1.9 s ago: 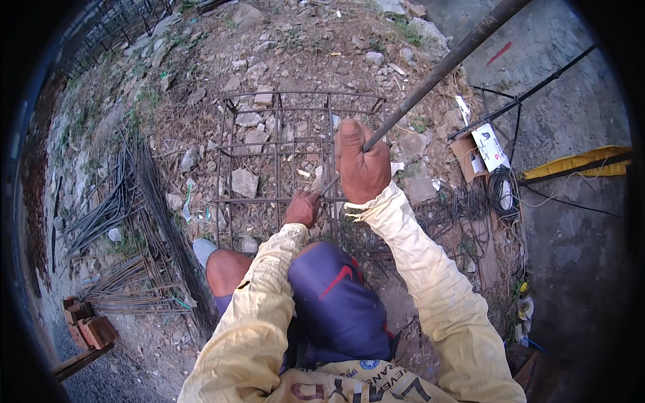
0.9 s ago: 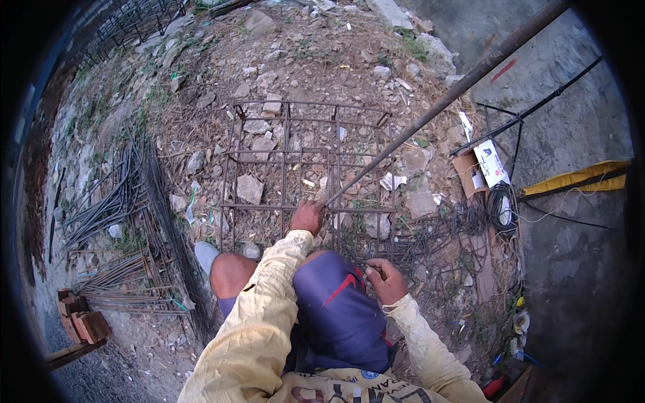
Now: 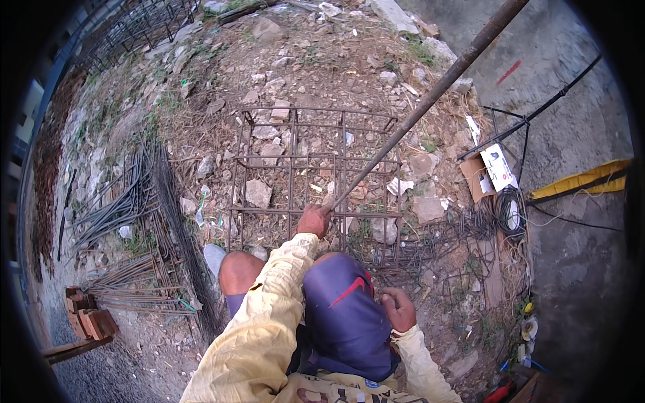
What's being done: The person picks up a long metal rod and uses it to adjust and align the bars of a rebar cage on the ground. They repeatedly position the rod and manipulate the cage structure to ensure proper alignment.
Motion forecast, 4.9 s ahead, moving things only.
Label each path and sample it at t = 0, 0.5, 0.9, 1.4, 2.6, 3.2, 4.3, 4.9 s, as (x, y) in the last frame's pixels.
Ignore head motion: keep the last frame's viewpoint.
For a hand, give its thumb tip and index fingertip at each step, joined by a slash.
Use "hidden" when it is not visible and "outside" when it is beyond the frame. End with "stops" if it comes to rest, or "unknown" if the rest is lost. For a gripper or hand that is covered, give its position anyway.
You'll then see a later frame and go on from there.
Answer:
long steel rebar rod: (396, 138) (377, 135) (292, 122) (269, 131) (282, 147) (338, 143) (352, 143) (383, 141)
left hand: (332, 214)/(329, 212) (331, 213)/(328, 210) (327, 214)/(324, 211) (325, 213)/(321, 211) (323, 216)/(321, 212) (324, 215)/(319, 209) (327, 217)/(325, 213) (319, 215)/(318, 199)
right hand: (386, 297)/(386, 291) (382, 301)/(382, 297) (375, 325)/(377, 324) (379, 328)/(378, 330) (366, 273)/(360, 273) (381, 199)/(379, 194) (357, 118)/(348, 127) (411, 107)/(390, 122)

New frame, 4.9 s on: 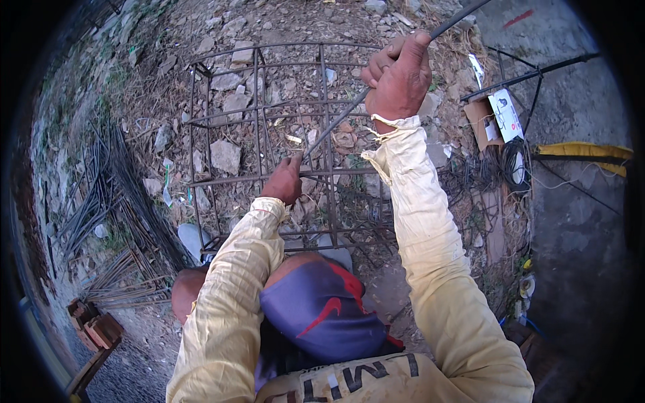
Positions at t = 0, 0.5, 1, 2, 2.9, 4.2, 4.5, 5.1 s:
long steel rebar rod: (381, 81) (379, 95) (360, 105) (380, 100) (355, 98) (223, 101) (200, 95) (271, 52)
left hand: (301, 176)/(299, 155) (303, 172)/(299, 167) (306, 174)/(307, 172) (304, 179)/(306, 173) (326, 170)/(317, 150) (299, 158)/(299, 158) (295, 159)/(294, 157) (312, 162)/(308, 161)
right hand: (432, 36)/(396, 56) (414, 57)/(380, 79) (343, 97)/(336, 106) (352, 108)/(341, 111) (330, 103)/(327, 116) (374, 323)/(374, 324) (378, 292)/(378, 291) (377, 289)/(375, 289)

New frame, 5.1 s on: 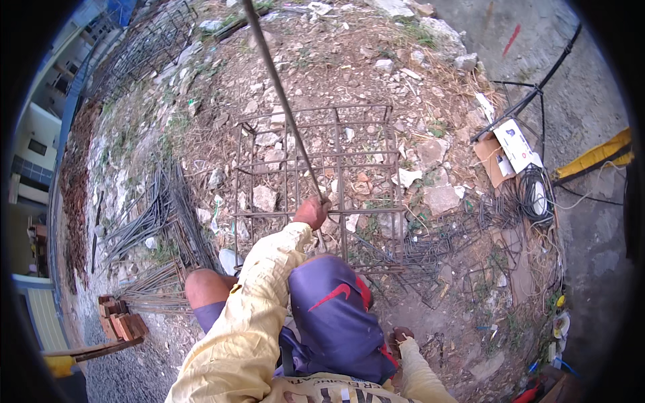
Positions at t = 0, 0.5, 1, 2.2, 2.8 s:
long steel rebar rod: (290, 119) (382, 122) (385, 133) (394, 115) (347, 120)
thin binding wire piece: hidden hidden hidden (223, 289) (84, 323)
left hand: (324, 206)/(323, 205) (335, 205)/(335, 206) (334, 206)/(334, 202) (223, 294)/(227, 289) (107, 360)/(100, 342)
right hand: (391, 328)/(390, 330) (367, 204)/(372, 190) (336, 175)/(341, 179) (349, 168)/(354, 173) (318, 177)/(326, 174)

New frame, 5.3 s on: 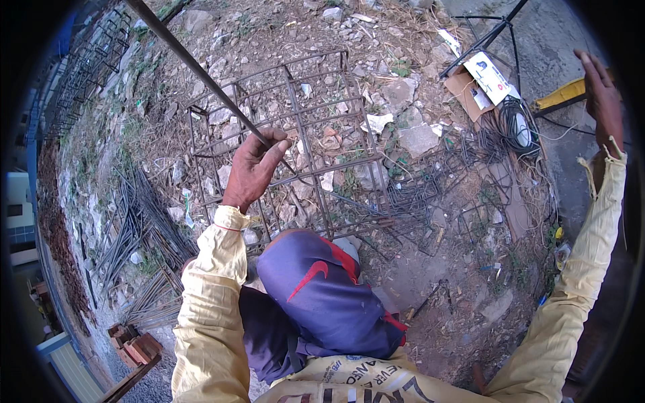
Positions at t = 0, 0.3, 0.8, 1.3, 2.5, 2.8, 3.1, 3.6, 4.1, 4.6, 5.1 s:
long steel rebar rod: (240, 116) (236, 123) (231, 127) (229, 128) (210, 170) (209, 176) (211, 177) (210, 196) (211, 170) (208, 166) (206, 184)
left hand: (282, 145)/(283, 139) (236, 118)/(257, 140) (232, 116)/(249, 138) (245, 123)/(261, 144) (296, 180)/(293, 176) (294, 178)/(293, 176) (295, 179)/(295, 176) (288, 181)/(290, 177) (286, 180)/(291, 172) (282, 183)/(288, 174) (280, 181)/(288, 173)
right hand: (583, 58)/(578, 57) (398, 186)/(400, 184) (357, 201)/(362, 199) (357, 209)/(358, 204) (354, 205)/(354, 204) stops

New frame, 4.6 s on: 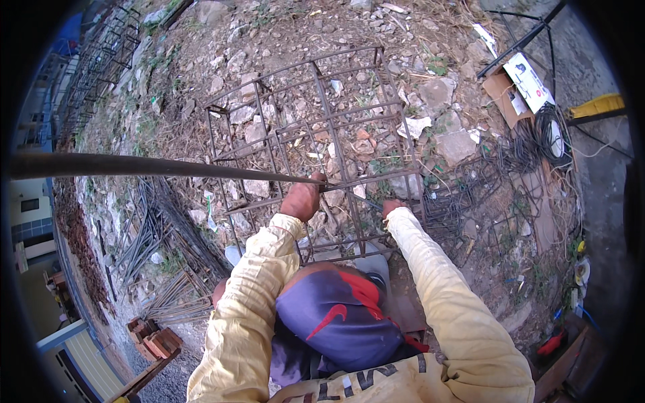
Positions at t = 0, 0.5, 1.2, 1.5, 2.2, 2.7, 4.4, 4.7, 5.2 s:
long steel rebar rod: (232, 172) (231, 192) (232, 188) (236, 203) (234, 185) (235, 179) (236, 185) stops
thin binding wire piece: hidden hidden hidden hidden hidden (394, 160) (342, 172) (339, 171) (339, 166)
left hand: (314, 191)/(321, 181) (312, 189)/(321, 180) (313, 189)/(321, 181) (328, 191)/(324, 185) stops
right hand: (386, 214)/(387, 211) (385, 213)/(385, 210) (387, 212)/(386, 209) (388, 212)/(387, 209) (374, 207)/(378, 202) (392, 162)/(397, 162) (348, 168)/(355, 166) (347, 168)/(352, 166) (353, 153)/(357, 152)

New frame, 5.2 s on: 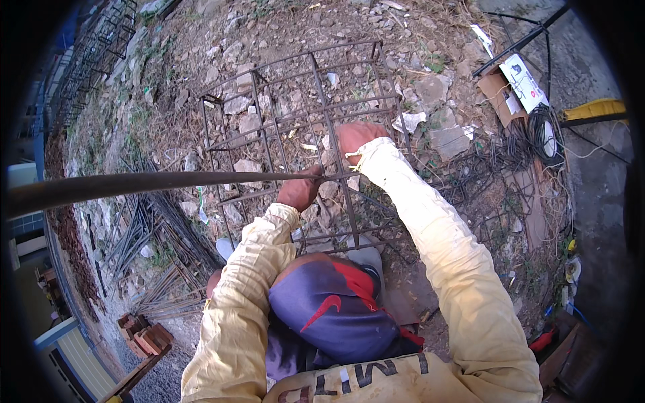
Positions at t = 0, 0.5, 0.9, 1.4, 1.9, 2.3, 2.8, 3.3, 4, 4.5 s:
thin binding wire piece: (334, 157) (325, 164) (326, 167) (339, 159) (331, 168) (329, 167) (345, 170) (329, 205) (322, 184) (325, 182)
right hand: (348, 145)/(352, 144) (335, 159)/(335, 156) (337, 166)/(338, 163) (352, 141)/(355, 140) (340, 162)/(344, 161) (337, 160)/(339, 161) (364, 165)/(369, 164) (350, 218)/(342, 218) (329, 184)/(326, 181) (325, 192)/(330, 179)

